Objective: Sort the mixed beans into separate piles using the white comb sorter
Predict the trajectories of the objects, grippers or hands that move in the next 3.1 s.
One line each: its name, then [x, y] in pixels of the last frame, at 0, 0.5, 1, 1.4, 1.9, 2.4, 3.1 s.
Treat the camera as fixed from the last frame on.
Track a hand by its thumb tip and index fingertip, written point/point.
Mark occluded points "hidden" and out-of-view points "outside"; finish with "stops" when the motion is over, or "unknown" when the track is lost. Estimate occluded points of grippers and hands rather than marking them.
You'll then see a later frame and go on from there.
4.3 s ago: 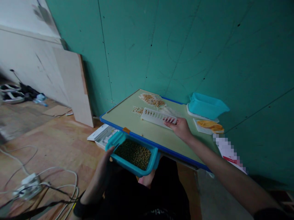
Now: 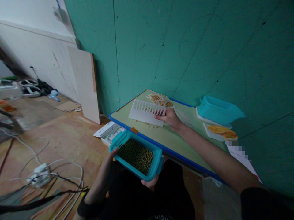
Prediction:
white slotted comb sorter: [147, 113] [167, 120] [174, 130] [175, 141] [168, 129] [162, 134] [149, 112]
left hand: [119, 148]/[122, 146] [121, 147]/[124, 145] [124, 147]/[128, 145] [124, 148]/[128, 144] [122, 146]/[126, 145] [119, 145]/[122, 144] [114, 144]/[120, 145]
right hand: [152, 117]/[153, 114] [172, 125]/[172, 122] [180, 136]/[178, 134] [181, 147]/[178, 144] [174, 135]/[172, 132] [168, 138]/[165, 135] [154, 116]/[154, 114]

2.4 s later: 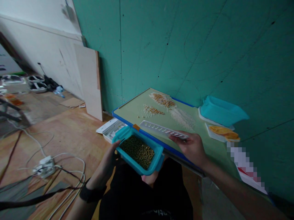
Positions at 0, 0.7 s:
white slotted comb sorter: [163, 131] [152, 110]
right hand: [169, 135]/[166, 132] [156, 113]/[156, 112]

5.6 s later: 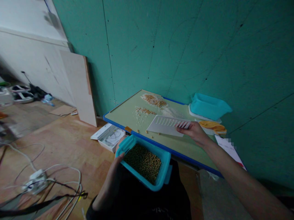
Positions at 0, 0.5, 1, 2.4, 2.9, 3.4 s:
white slotted comb sorter: [168, 126] [173, 143] [162, 131] [163, 106] [165, 111] [164, 112]
right hand: [176, 129]/[175, 127] [180, 151]/[177, 150] [168, 136]/[166, 135] [166, 109]/[167, 107] [168, 113]/[170, 112] [167, 114]/[169, 114]

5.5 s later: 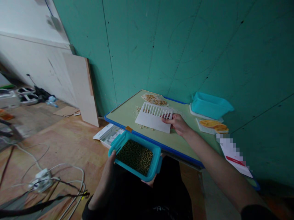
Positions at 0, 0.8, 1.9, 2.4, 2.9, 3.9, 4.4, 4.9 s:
white slotted comb sorter: [154, 117] [147, 123] [141, 114] [139, 118] [141, 121] [126, 126] [143, 131] [150, 126]
left hand: [116, 149]/[113, 146] [121, 147]/[123, 145] [114, 148]/[118, 145] [114, 148]/[120, 145] [115, 148]/[118, 141] unknown
right hand: [161, 120]/[162, 118] [153, 128]/[153, 126] [145, 116]/[148, 114] [144, 120]/[146, 119] [145, 125]/[147, 123] [131, 136]/[129, 128] [158, 142]/[147, 135] [164, 136]/[155, 129]

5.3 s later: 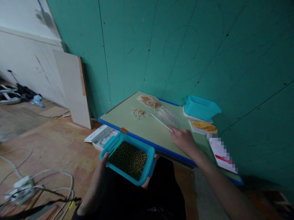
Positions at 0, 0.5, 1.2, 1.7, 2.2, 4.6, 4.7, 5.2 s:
white slotted comb sorter: [162, 123] [159, 116] [154, 115] [152, 116] [151, 118] [142, 117] [142, 117] [139, 123]
left hand: [109, 149]/[105, 146] [109, 150]/[107, 148] [110, 144]/[115, 146] [110, 145]/[115, 145] [110, 144]/[116, 145] [108, 145]/[114, 143] [108, 145]/[114, 144] [106, 144]/[112, 144]
right hand: [173, 132]/[167, 126] [161, 119]/[161, 120] [157, 118]/[158, 118] [155, 118]/[157, 118] [154, 120]/[156, 120] [146, 120]/[147, 119] [146, 120]/[146, 119] [144, 127]/[144, 126]

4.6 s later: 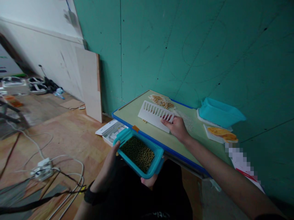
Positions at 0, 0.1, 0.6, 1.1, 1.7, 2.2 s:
white slotted comb sorter: [156, 117] [155, 117] [152, 123] [139, 127] [132, 115] [146, 126]
right hand: [160, 120]/[160, 119] [159, 120]/[159, 119] [158, 127]/[157, 126] [150, 135]/[143, 129] [133, 123]/[133, 117] [158, 137]/[150, 129]

